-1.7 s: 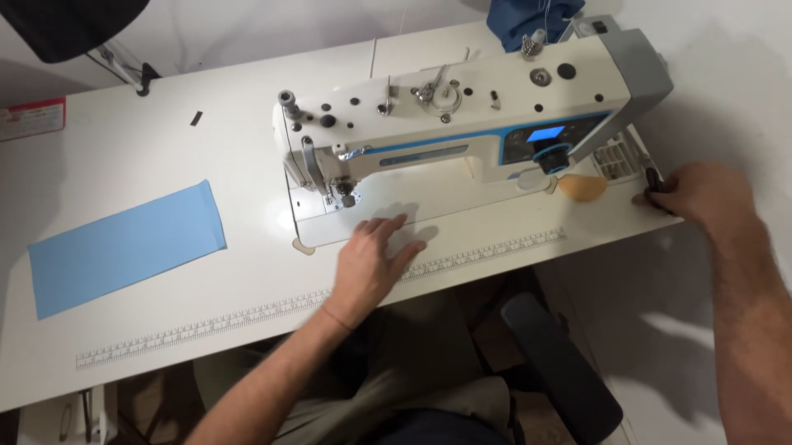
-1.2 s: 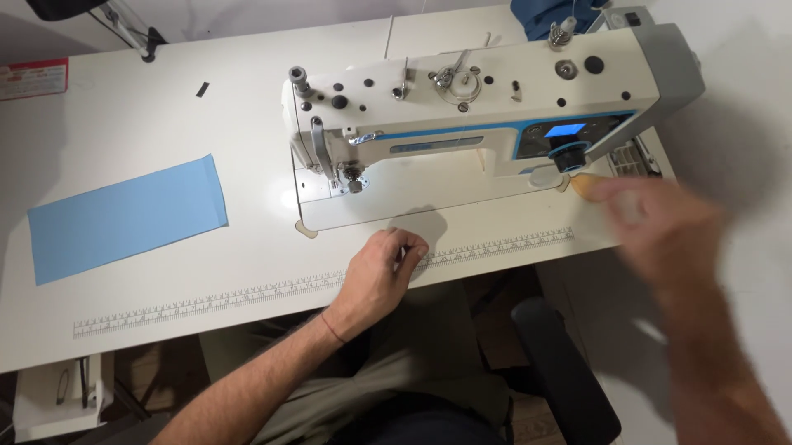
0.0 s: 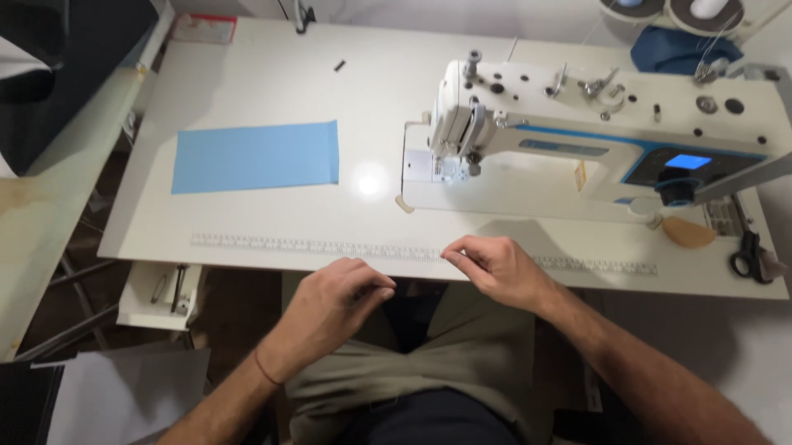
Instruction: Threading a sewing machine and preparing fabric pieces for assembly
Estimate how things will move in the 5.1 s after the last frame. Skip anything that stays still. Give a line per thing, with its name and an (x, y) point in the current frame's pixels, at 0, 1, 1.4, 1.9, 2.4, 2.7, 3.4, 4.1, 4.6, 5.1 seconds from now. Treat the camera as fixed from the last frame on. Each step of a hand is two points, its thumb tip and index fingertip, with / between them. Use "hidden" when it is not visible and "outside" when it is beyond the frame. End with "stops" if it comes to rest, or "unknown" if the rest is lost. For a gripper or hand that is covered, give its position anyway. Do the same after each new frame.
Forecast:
pale sewing thread: (418, 271) (430, 244) (422, 223) (433, 239) (462, 248) (467, 251) (677, 227) (635, 232) (695, 218) (577, 91)
left hand: (389, 293)/(385, 289) (419, 238)/(417, 246) (410, 220)/(405, 218) (425, 238)/(418, 244) (459, 241)/(455, 239) (455, 251)/(461, 245) (744, 92)/(742, 126) (603, 216)/(604, 239) (669, 196)/(679, 207) (487, 272)/(480, 244)
right hand: (449, 257)/(446, 261) (439, 254)/(433, 244) (434, 231)/(433, 229) (460, 233)/(460, 212) (462, 257)/(457, 252) (468, 263)/(465, 257) (525, 336)/(532, 329) outside outside (582, 94)/(587, 91)

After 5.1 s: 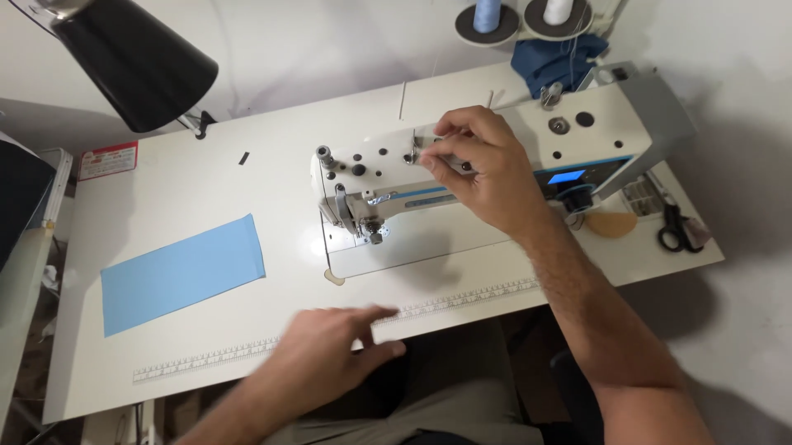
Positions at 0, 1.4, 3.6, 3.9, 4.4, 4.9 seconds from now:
pale sewing thread: (421, 156) (421, 144) outside outside (567, 419) (454, 318)
left hand: (401, 342)/(396, 309) (406, 158)/(406, 144) unknown
right hand: (424, 158)/(428, 154) (429, 153)/(433, 153) outside outside outside (468, 326)/(449, 309)

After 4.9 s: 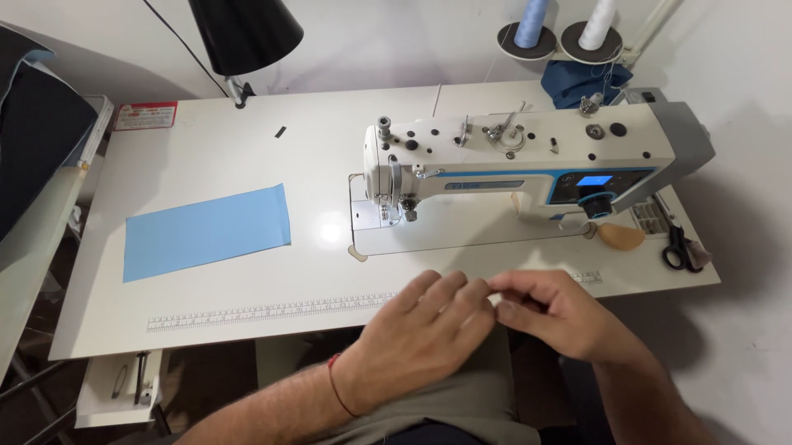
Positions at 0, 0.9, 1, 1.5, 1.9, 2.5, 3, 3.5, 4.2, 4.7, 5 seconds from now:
pale sewing thread: (493, 297) (436, 178) (437, 177) (436, 174) (435, 170) (438, 224) (440, 341) (449, 366) (444, 232) (412, 187) (420, 178)
left hand: (485, 311)/(482, 302) (398, 225)/(393, 224) (397, 225)/(392, 225) (400, 220)/(395, 223) (428, 167)/(428, 157) (384, 294)/(401, 305) outside (426, 427)/(421, 426) (439, 241)/(438, 231) (380, 183)/(376, 181) (371, 180)/(368, 183)
right hand: (498, 311)/(479, 295) (443, 184)/(439, 179) (442, 184)/(438, 178) (439, 182)/(435, 176) (439, 179)/(433, 173) (505, 222)/(502, 213) (434, 415)/(396, 387) (478, 361)/(460, 359) (447, 237)/(430, 238) (420, 194)/(419, 186) (425, 186)/(420, 182)

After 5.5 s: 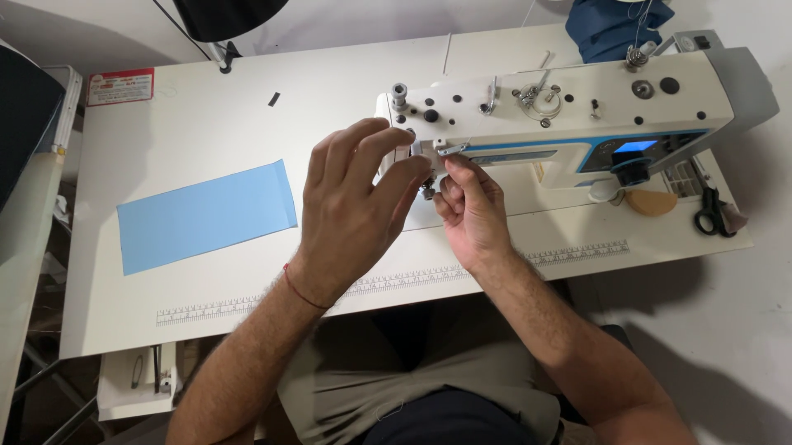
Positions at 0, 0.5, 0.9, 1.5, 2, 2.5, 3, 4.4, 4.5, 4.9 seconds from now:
pale sewing thread: (443, 157) (443, 156) (445, 157) (441, 156) (445, 158) (445, 158) (443, 155) (431, 367) (434, 365) (438, 223)
left hand: (425, 159)/(420, 162) (439, 165)/(434, 144) (434, 170)/(432, 143) (436, 163)/(433, 144) (436, 158)/(435, 139) (438, 156)/(436, 140) (438, 157)/(437, 139) outside outside (412, 343)/(412, 323)
right hand: (449, 165)/(446, 164) (447, 167)/(444, 162) (452, 163)/(443, 162) (445, 162)/(444, 164) (449, 166)/(443, 163) (447, 164)/(441, 161) (447, 161)/(445, 162) (453, 218)/(423, 220) (452, 223)/(437, 239) (446, 207)/(431, 215)

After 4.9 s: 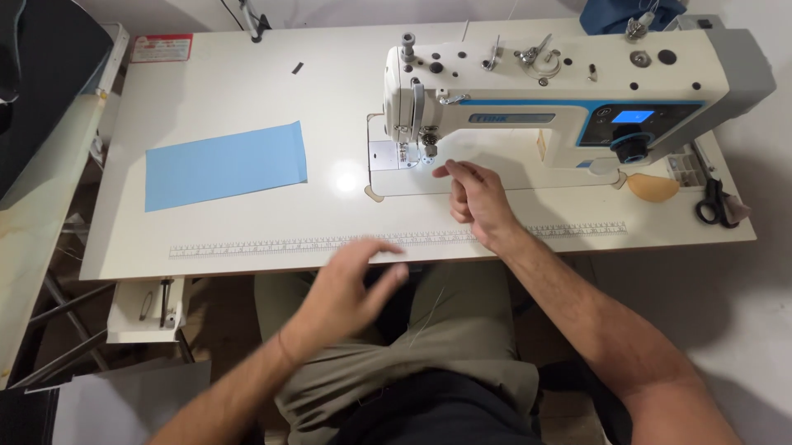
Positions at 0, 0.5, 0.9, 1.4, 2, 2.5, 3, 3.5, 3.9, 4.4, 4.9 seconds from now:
pale sewing thread: (441, 179) (435, 161) (423, 157) (420, 157) (415, 154) (418, 160) (412, 164) (419, 158) (448, 161) (480, 150) (435, 131)
left hand: (404, 276)/(405, 258) (427, 163)/(428, 165) (412, 159)/(416, 166) (410, 151)/(419, 155) (412, 148)/(421, 154) (411, 155)/(416, 152) (412, 155)/(419, 166) (413, 143)/(415, 146) (440, 145)/(440, 143) (468, 137)/(466, 137) (426, 123)/(426, 130)
right hand: (449, 164)/(434, 172) (443, 153)/(430, 164) (436, 153)/(425, 166) (425, 159)/(419, 172) (415, 156)/(418, 178) (415, 162)/(419, 187) (406, 165)/(402, 191) (420, 171)/(411, 192) (462, 174)/(438, 200) (490, 160)/(474, 181) (444, 146)/(442, 134)

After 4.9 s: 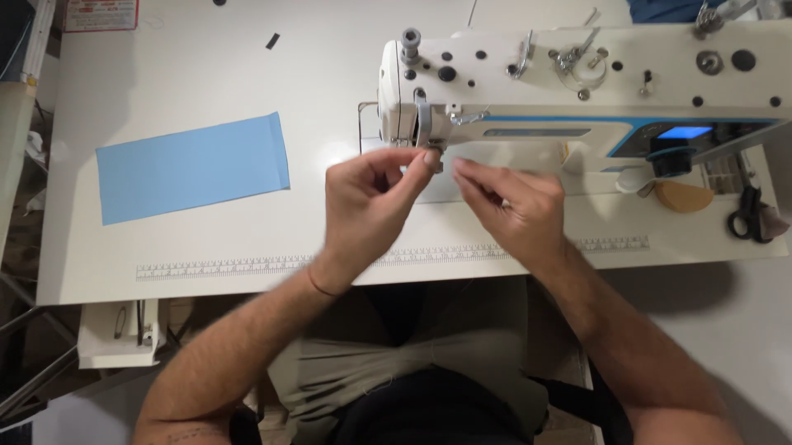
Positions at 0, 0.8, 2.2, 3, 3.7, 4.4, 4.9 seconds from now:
pale sewing thread: (447, 158) (387, 204) (444, 148) (441, 148) (439, 125) (458, 100) (497, 169)
left hand: (435, 153)/(435, 158) (376, 226)/(373, 230) (419, 211)/(422, 203) (439, 200)/(424, 157) (446, 212)/(428, 154) (459, 211)/(428, 153) (486, 283)/(485, 196)
right hand: (456, 172)/(455, 159) (408, 188)/(395, 177) (459, 141)/(440, 141) (459, 151)/(441, 144) (456, 118)/(445, 134) (472, 92)/(491, 118) (514, 177)/(486, 194)

